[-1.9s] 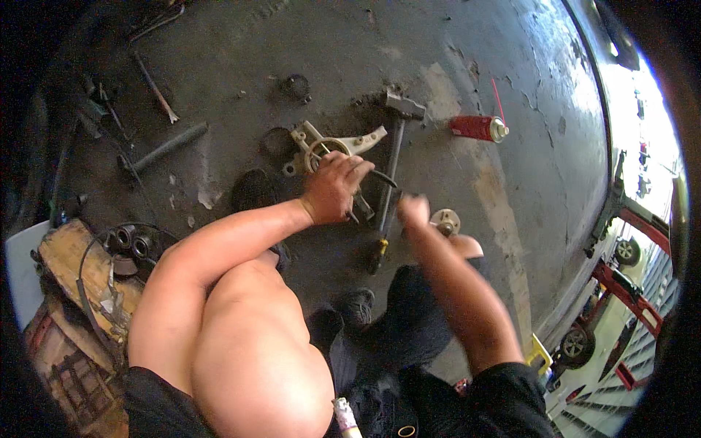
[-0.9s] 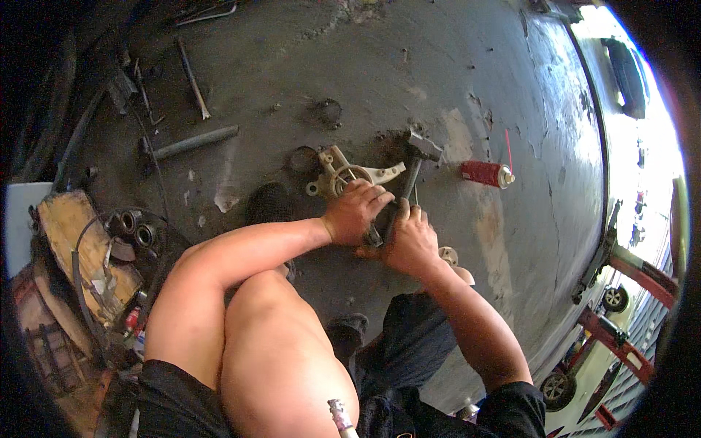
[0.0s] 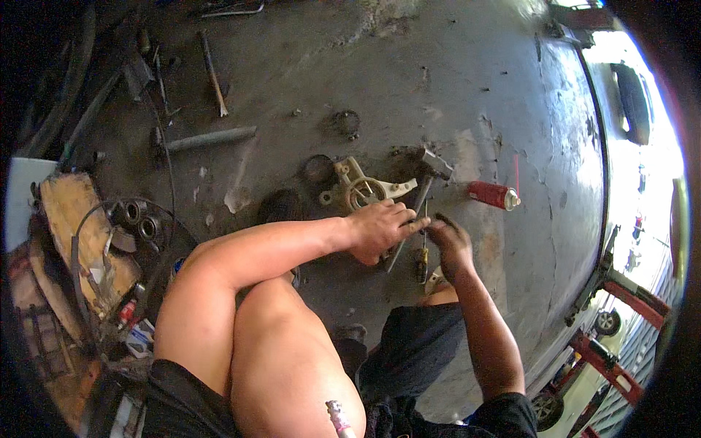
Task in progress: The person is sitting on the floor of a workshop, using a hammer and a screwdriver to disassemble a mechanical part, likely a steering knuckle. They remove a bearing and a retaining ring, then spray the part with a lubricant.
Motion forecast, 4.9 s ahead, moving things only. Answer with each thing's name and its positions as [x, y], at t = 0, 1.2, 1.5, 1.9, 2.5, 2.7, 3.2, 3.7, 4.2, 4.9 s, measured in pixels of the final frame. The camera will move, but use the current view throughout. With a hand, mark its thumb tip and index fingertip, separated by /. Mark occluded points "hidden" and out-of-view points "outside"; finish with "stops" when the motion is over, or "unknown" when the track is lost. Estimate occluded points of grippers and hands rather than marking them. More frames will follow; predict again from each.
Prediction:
yellow-handled screwdriver: [424, 254] [443, 188] [435, 186] [412, 154] [378, 112] [371, 108] [379, 111] [393, 108] [397, 111] [401, 112]
black-handled pliers: [364, 197] [371, 199] [370, 198] [370, 199] [376, 198] [379, 197] [345, 159] [293, 197] [311, 175] [342, 138]
left hand: [374, 256]/[426, 221] [377, 254]/[419, 231] [380, 254]/[421, 232] [377, 255]/[417, 232] [378, 253]/[425, 233] [389, 255]/[431, 239] [343, 190]/[355, 156] [297, 221]/[311, 189] [388, 219]/[384, 185] [386, 147]/[353, 133]
right hand: [436, 223]/[429, 218] [469, 208]/[469, 198] [464, 205]/[463, 193] [420, 179]/[412, 170] [398, 113]/[399, 90] [394, 116]/[396, 92] [399, 117]/[404, 92] [407, 114]/[408, 92] [410, 110]/[411, 88] [415, 116]/[410, 93]

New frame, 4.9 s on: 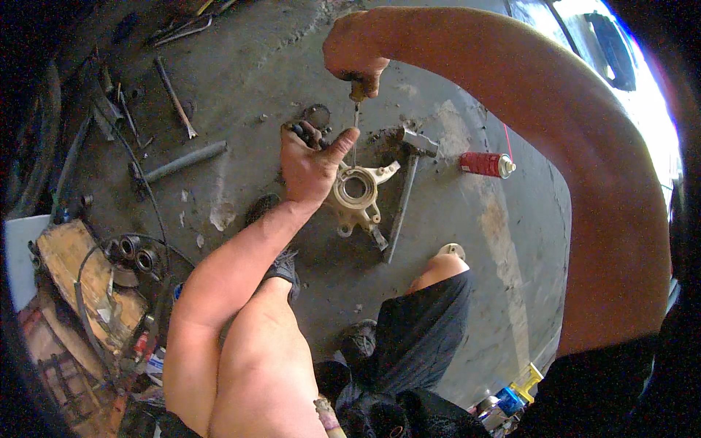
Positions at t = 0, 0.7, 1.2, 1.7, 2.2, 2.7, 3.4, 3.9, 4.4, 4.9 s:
yellow-handled screwdriver: [357, 94] [367, 96] [361, 94] [363, 97] [354, 108] [428, 219] [356, 253] [339, 253] stops
black-handled pliers: [308, 135] [353, 207] [338, 120] [357, 160] [357, 166] [364, 168] [382, 171] [384, 169] [341, 125] [337, 203]
left hand: [355, 134]/[319, 127] [372, 224]/[348, 198] [379, 137]/[339, 142] [381, 163]/[347, 157] [370, 162]/[342, 156] [373, 166]/[341, 159] [371, 160]/[341, 156] [372, 162]/[342, 157] [313, 111]/[279, 110] [318, 205]/[354, 154]
right hand: [380, 96]/[371, 72] [380, 94]/[374, 72] [372, 97]/[375, 71] [379, 100]/[372, 73] [375, 103]/[377, 79] [420, 233]/[419, 236] [348, 265]/[344, 267] [328, 259]/[331, 255] [332, 262]/[339, 257] [332, 261]/[337, 258]

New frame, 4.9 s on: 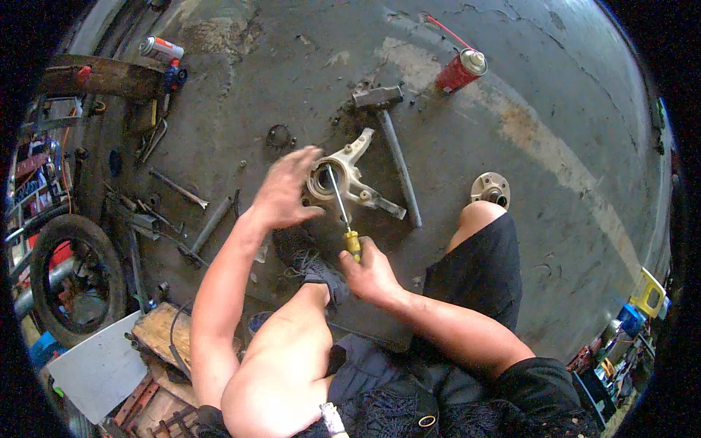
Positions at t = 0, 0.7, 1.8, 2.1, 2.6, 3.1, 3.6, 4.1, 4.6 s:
metal steering knuckle: [336, 181] [324, 155] stops
yellow-handled screwdriver: [353, 241] [359, 195] [352, 213] [353, 209] [351, 209] [356, 203] [353, 206] [366, 198] [358, 207]
metal retaining ring: [329, 177] [311, 162] [311, 163] [307, 163] [306, 163] [310, 163] [309, 165] [314, 164] [307, 163]
left hand: [315, 208]/[315, 150] [335, 173]/[303, 141] [292, 164]/[292, 157] [298, 170]/[287, 167] [297, 169]/[287, 176] [299, 170]/[288, 178] [298, 171]/[288, 178] [301, 173]/[292, 179] [298, 169]/[285, 169]
right hand: [344, 253]/[356, 246] [359, 212]/[371, 209] [358, 232]/[363, 223] [360, 229]/[365, 217] [359, 229]/[364, 209] [363, 225]/[371, 207] [372, 233]/[371, 214] [383, 220]/[380, 211] [372, 233]/[368, 224]

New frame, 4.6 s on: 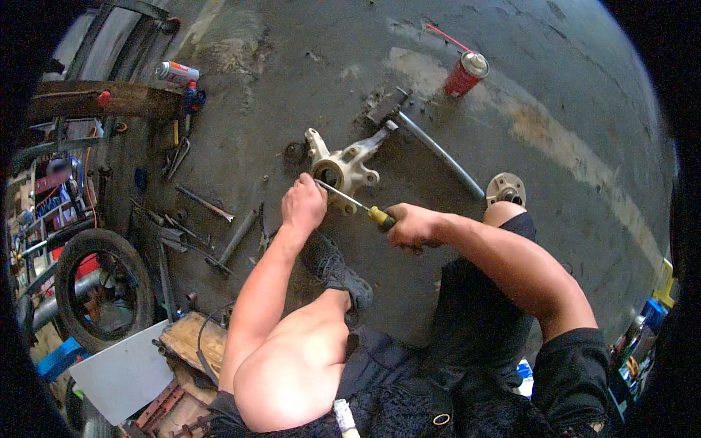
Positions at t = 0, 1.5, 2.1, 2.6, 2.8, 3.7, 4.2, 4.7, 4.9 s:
metal steering knuckle: [338, 166] [334, 166] [334, 166] [335, 165] [332, 166] [351, 173] stops
yellow-handled screwdriver: [377, 215] [362, 218] [345, 231] [347, 231] [345, 232] [400, 210] [378, 234] [367, 239] [369, 241]
metal retaining ring: [326, 175] [321, 174] [322, 175] [322, 174] [319, 175] [342, 183] [340, 182] stops
right hand: [391, 240]/[387, 231] [362, 239]/[377, 230] [344, 258]/[348, 256] [342, 251]/[350, 244] [344, 255]/[346, 251] [410, 231]/[414, 218] [375, 252]/[386, 244] [364, 263]/[365, 257] [363, 259]/[373, 249]

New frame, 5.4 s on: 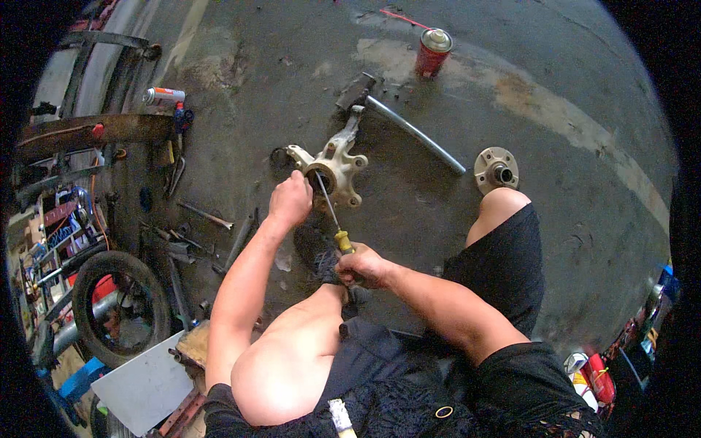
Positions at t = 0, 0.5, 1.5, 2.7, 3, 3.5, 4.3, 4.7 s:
metal steering knuckle: [332, 169] [325, 167] [332, 142] [328, 145] [329, 145] [324, 151] [327, 154] [332, 154]
yellow-handled screwdriver: [343, 240] [370, 209] [391, 179] [362, 209] stops
metal retaining ring: [319, 181] [318, 178] [333, 151] [328, 154] [328, 153] [325, 159] stops
left hand: [306, 182]/[297, 183] [306, 184]/[298, 187] [327, 158]/[318, 174] [321, 162]/[315, 173] [321, 161]/[315, 173] [317, 165]/[315, 178] [321, 169]/[317, 181] [321, 160]/[304, 155]
right hand: [336, 263]/[334, 258] [382, 224]/[382, 214] [396, 194]/[401, 180] [354, 220]/[367, 214] [359, 224]/[364, 217] stops

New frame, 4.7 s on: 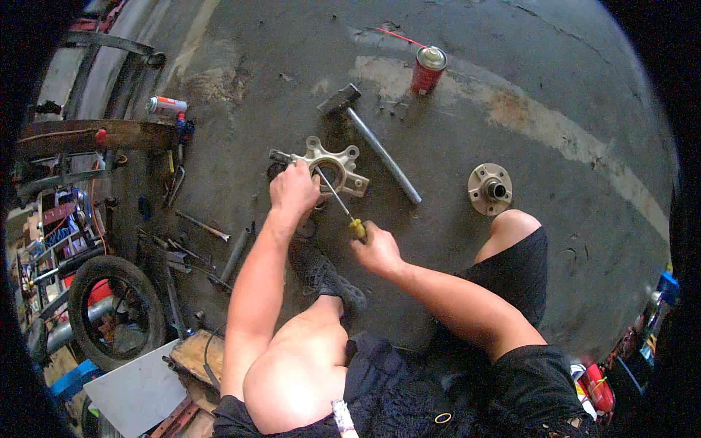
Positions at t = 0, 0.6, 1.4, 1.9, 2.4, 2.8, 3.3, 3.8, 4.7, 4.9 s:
yellow-handled screwdriver: [357, 228] [370, 213] [352, 227] [348, 231] [358, 215] [422, 155] [437, 155] [438, 151] [449, 153] [448, 152]
metal retaining ring: [324, 176] [322, 178] [322, 175] [322, 175] [307, 174] [315, 177] [389, 224] stops
left hand: [317, 176]/[301, 170] [306, 177]/[300, 179] [306, 176]/[301, 179] [314, 180]/[303, 185] [297, 174]/[294, 185] [314, 181]/[310, 193] [379, 227]/[366, 233] [283, 245]/[283, 229] [321, 204]/[314, 199] [327, 203]/[326, 203]
right hand: [351, 241]/[362, 231] [373, 227]/[382, 215] [344, 237]/[356, 237] [336, 236]/[347, 240] [351, 225]/[362, 221] [421, 171]/[433, 168] [441, 167]/[451, 160] [438, 163]/[448, 148] [457, 163]/[456, 145] [455, 164]/[457, 144]

